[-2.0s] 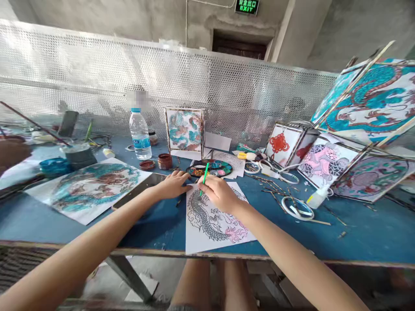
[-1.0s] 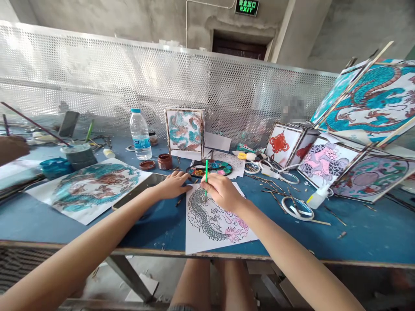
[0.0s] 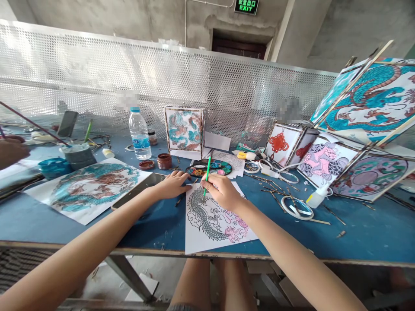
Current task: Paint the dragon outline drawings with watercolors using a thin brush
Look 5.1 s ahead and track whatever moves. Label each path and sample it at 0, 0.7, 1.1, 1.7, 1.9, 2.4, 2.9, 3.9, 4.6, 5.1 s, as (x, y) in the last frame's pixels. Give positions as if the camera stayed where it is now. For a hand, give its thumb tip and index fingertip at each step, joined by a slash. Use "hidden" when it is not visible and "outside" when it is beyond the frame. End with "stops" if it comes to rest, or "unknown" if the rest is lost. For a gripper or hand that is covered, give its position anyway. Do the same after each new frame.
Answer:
thin green paintbrush: (207, 176) (209, 176) (209, 176) (211, 174) (207, 178) (212, 173) (219, 167) (226, 165) stops
right hand: (202, 181)/(205, 190) (203, 180)/(203, 188) (202, 179)/(204, 188) (202, 179)/(204, 186) (201, 181)/(205, 191) (205, 176)/(206, 185) (213, 168)/(211, 174) (221, 165)/(217, 170) (222, 164)/(219, 169) (223, 162)/(217, 169)

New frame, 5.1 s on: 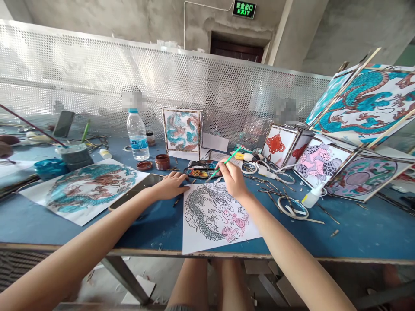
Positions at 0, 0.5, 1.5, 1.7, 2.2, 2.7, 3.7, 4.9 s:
thin green paintbrush: (223, 165) (209, 177) (217, 171) (211, 174) (209, 176) (208, 175) (203, 177) (199, 184)
right hand: (221, 163)/(214, 170) (203, 180)/(202, 187) (211, 174)/(209, 180) (208, 175)/(205, 180) (205, 176)/(203, 181) (203, 177)/(201, 182) (198, 181)/(193, 184) (193, 188)/(191, 192)

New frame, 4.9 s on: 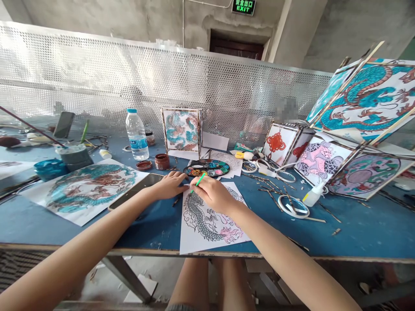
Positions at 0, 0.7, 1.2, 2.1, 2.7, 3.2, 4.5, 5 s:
thin green paintbrush: (198, 183) (199, 182) (199, 183) (201, 181) (200, 182) (201, 181) (202, 196) (219, 167)
right hand: (192, 188)/(190, 191) (194, 186)/(191, 190) (193, 186)/(191, 192) (195, 184)/(194, 192) (195, 184)/(195, 193) (197, 182)/(198, 193) (196, 185)/(200, 199) (216, 168)/(214, 172)

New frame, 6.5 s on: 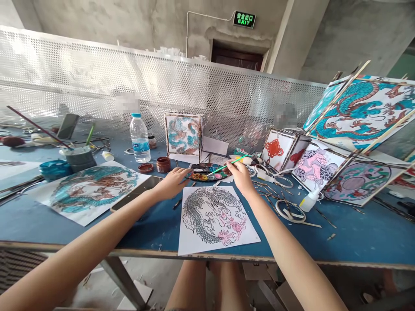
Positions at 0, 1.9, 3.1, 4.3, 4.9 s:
thin green paintbrush: (226, 166) (62, 143) hidden hidden (79, 130)
left hand: (191, 180)/(195, 171) (73, 129)/(74, 128) unknown
right hand: (227, 162)/(225, 165) (209, 178)/(205, 178) (208, 180)/(205, 181) stops

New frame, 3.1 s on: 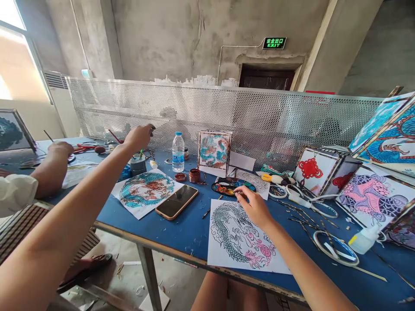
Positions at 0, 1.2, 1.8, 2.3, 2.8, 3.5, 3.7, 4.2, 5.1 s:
thin green paintbrush: hidden hidden (143, 143) (185, 148) (238, 190) (273, 182) (281, 181) (271, 181) (261, 182)

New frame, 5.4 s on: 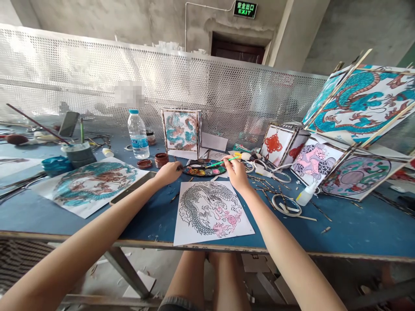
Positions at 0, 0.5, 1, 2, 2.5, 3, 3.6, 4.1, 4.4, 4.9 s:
thin green paintbrush: (222, 162) (219, 165) (217, 166) (217, 166) (215, 168) (216, 167) (220, 169) (218, 171) (216, 170) (219, 170)
left hand: (181, 170)/(183, 169) (182, 171)/(184, 170) (182, 172)/(184, 170) (181, 172)/(184, 169) (182, 173)/(184, 170) (182, 173)/(184, 169) (182, 174)/(184, 170) (188, 177)/(185, 170) (190, 181)/(185, 170) (190, 181)/(185, 170)
right hand: (225, 160)/(221, 161) (219, 164)/(214, 167) (217, 165)/(213, 168) (216, 166)/(212, 168) (215, 166)/(211, 169) (215, 166)/(211, 168) (223, 161)/(222, 167) stops

